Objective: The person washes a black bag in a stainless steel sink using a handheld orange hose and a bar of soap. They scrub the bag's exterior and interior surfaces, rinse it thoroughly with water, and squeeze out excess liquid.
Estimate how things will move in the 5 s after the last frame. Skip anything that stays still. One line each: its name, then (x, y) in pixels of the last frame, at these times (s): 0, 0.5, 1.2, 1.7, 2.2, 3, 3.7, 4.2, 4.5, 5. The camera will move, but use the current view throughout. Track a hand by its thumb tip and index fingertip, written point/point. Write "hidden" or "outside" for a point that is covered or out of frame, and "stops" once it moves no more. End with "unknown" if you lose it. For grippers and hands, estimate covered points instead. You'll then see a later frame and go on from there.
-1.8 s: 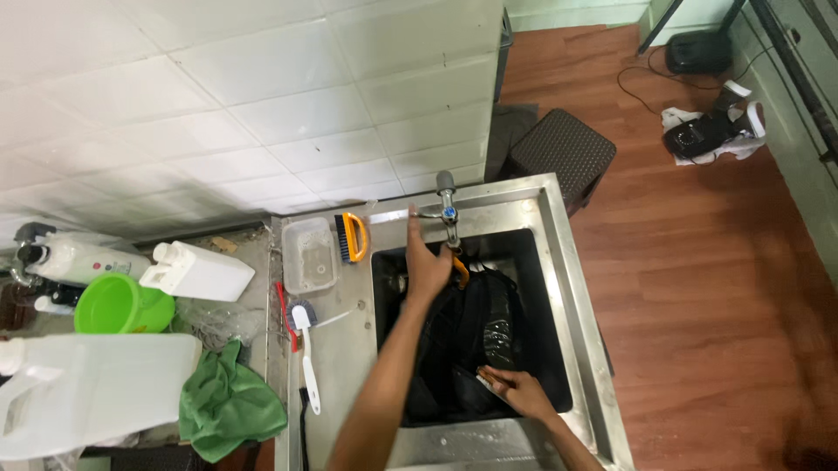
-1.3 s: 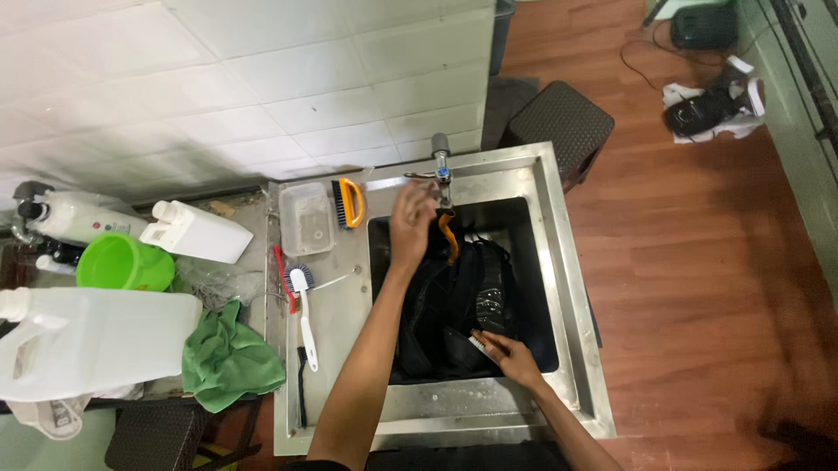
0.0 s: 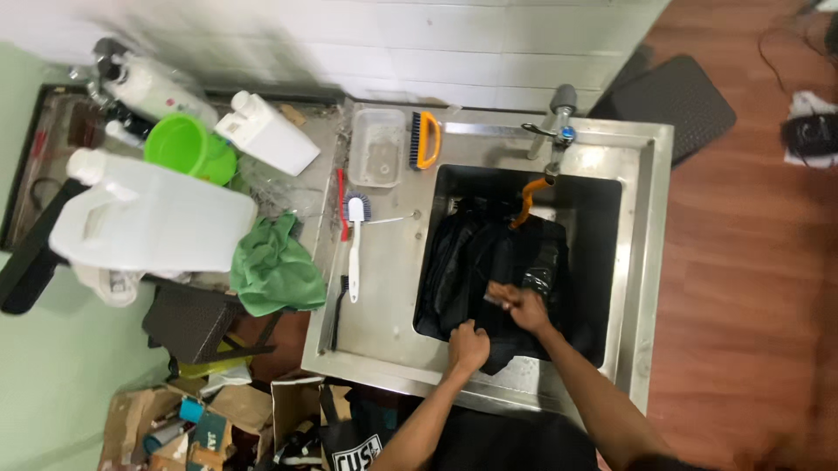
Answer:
black backpack: (491, 281) (485, 281) (498, 277) (501, 274) (501, 274) (501, 274) (501, 274) (501, 274) (501, 274) (496, 263)
orange hose: (528, 200) (528, 200) (528, 200) (528, 200) (528, 200) (467, 229) (467, 235) (455, 218) (492, 246) (551, 247)
small scrub brush with yellow label: (499, 294) (492, 261) (535, 300) (542, 324) (539, 311) (543, 298) (534, 281) (399, 267) stops
metal faucet lever: (538, 131) (538, 131) (538, 131) (550, 135) (546, 140) (552, 153) stops
left hand: (478, 332)/(472, 325) (467, 341)/(470, 341) (502, 255)/(489, 242) (553, 168)/(528, 111) (534, 160)/(534, 137) (487, 226)/(483, 228) (475, 237)/(474, 240) (449, 224)/(451, 223) (489, 268)/(489, 269) (461, 294)/(441, 263)
right hand: (500, 302)/(493, 291) (500, 270)/(494, 263) (537, 300)/(546, 283) (545, 316)/(545, 304) (550, 307)/(550, 298) (550, 299)/(549, 294) (540, 285)/(536, 282) (459, 286)/(469, 275) (491, 282)/(490, 267) (507, 281)/(511, 279)

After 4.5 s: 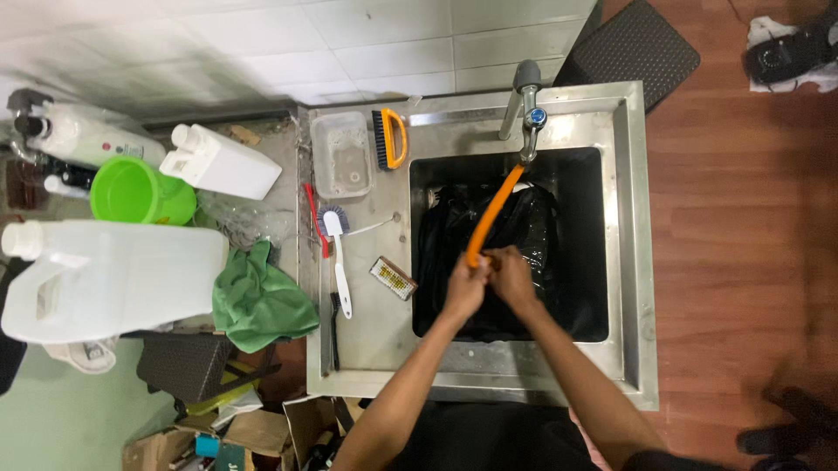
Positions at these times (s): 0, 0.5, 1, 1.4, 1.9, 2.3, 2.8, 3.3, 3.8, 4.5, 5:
black backpack: (490, 255) (487, 249) (488, 259) (483, 263) (479, 259) (480, 260) (491, 261) (488, 260) (483, 258) (485, 229) (505, 223)
orange hose: (481, 233) (541, 223) (548, 214) (538, 217) (529, 210) (542, 212) (562, 215) (559, 227) (592, 237) (555, 232) (568, 218)
left hand: (482, 258)/(483, 258) (458, 286)/(432, 259) (453, 295)/(443, 280) (509, 321)/(488, 303) (510, 346)/(496, 314) (510, 362)/(503, 314) (488, 295)/(490, 293) (512, 345)/(504, 308) (498, 250)/(501, 263) (445, 183)/(433, 172) (490, 231)/(479, 218)
right hand: (486, 268)/(482, 254) (502, 265)/(506, 263) (517, 242)/(507, 241) (521, 242)/(507, 239) (508, 220)/(500, 214) (508, 243)/(495, 246) (565, 240)/(564, 251) (569, 271)/(571, 284) (574, 284)/(558, 279) (532, 259)/(525, 248) (580, 254)/(572, 246)

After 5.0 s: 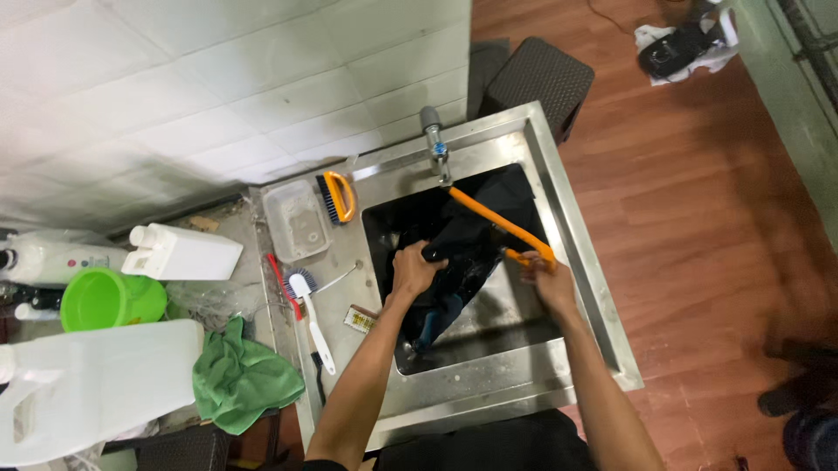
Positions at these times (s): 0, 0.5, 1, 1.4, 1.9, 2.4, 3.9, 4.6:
black backpack: (461, 249) (428, 262) (418, 260) (422, 257) (420, 262) (420, 260) (426, 276) (428, 283)
orange hose: (513, 230) (527, 235) (493, 242) (518, 241) (504, 238) (513, 245) (495, 247) (495, 239)
left hand: (448, 259)/(436, 250) (391, 268)/(382, 275) (459, 325)/(461, 274) (423, 273)/(422, 282) (460, 286)/(437, 259) (391, 269)/(391, 270) (423, 348)/(417, 324) (450, 298)/(429, 315)
right hand: (531, 260)/(524, 254) (541, 281)/(529, 288) (512, 291)/(502, 290) (517, 281)/(505, 273) (508, 289)/(495, 283) (508, 295)/(497, 288) (497, 299)/(488, 289) (493, 291)/(488, 282)

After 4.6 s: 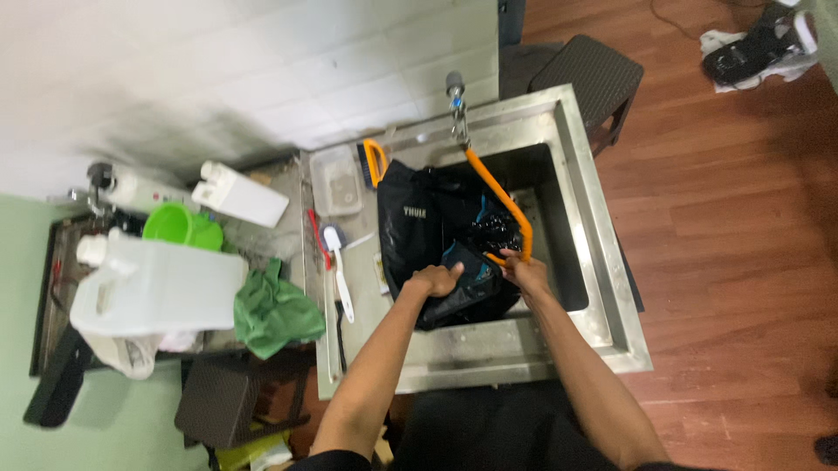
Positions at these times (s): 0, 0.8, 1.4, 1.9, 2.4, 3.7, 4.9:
black backpack: (445, 246) (423, 237) (405, 239) (443, 244) (442, 247) (418, 243) (451, 232)
orange hose: (513, 209) (501, 215) (488, 222) (510, 220) (499, 223) (495, 229) (514, 215)
left hand: (463, 260)/(444, 279) (422, 205)/(402, 206) (357, 246)/(314, 227) (419, 223)/(417, 213) (413, 223)/(415, 211) (358, 201)/(357, 185) (431, 253)/(426, 255)
right hand: (507, 259)/(502, 251) (470, 266)/(467, 254) (453, 277)/(448, 268) (475, 265)/(472, 255) (454, 260)/(453, 249) (462, 275)/(458, 265) (535, 260)/(533, 259)

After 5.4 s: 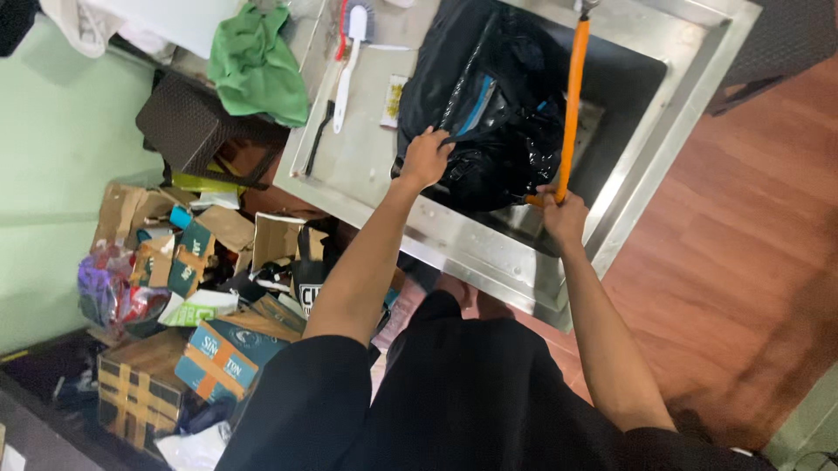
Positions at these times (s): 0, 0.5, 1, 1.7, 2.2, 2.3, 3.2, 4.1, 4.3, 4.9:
orange hose: (571, 124) (578, 130) (563, 136) (556, 137) (568, 122) (581, 120) (551, 129) (549, 141) (557, 139) (576, 140)
left hand: (451, 142)/(450, 135) (456, 142)/(455, 149) (452, 143)/(453, 140) (454, 145)/(454, 138) (448, 136)/(445, 135) (441, 135)/(436, 136) (495, 180)/(498, 170) (490, 170)/(513, 162) (473, 197)/(495, 200) (506, 169)/(506, 166)
right hand: (548, 195)/(537, 188) (549, 197)/(544, 192) (522, 192)/(521, 183) (517, 192)/(517, 183) (546, 189)/(540, 177) (566, 191)/(559, 181) (522, 181)/(519, 175) (522, 193)/(524, 187) (534, 207)/(537, 201) (546, 210)/(549, 197)

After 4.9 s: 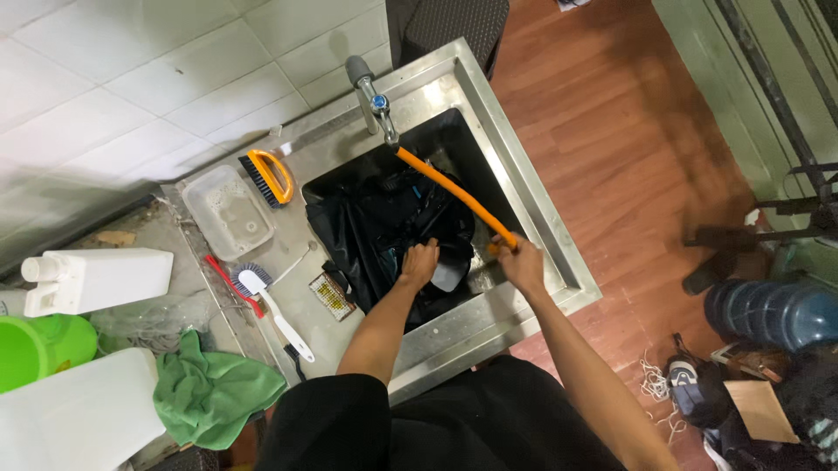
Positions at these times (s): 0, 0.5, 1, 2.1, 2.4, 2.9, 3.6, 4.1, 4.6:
orange hose: (463, 196) (456, 205) (455, 199) (452, 190) (454, 187) (419, 210) (376, 225) (425, 215) (439, 222)
left hand: (437, 247)/(434, 245) (429, 244)/(427, 247) (435, 285)/(442, 266) (423, 293)/(410, 273) (426, 306)/(410, 272) (447, 243)/(429, 231) (395, 236)/(401, 236) (445, 231)/(445, 227) (429, 261)/(422, 250)
right hand: (499, 251)/(490, 242) (473, 254)/(467, 247) (488, 251)/(482, 244) (468, 235)/(461, 228) (480, 224)/(477, 218) (438, 268)/(429, 261) (448, 225)/(441, 231) (442, 236)/(442, 238) (455, 240)/(442, 227)

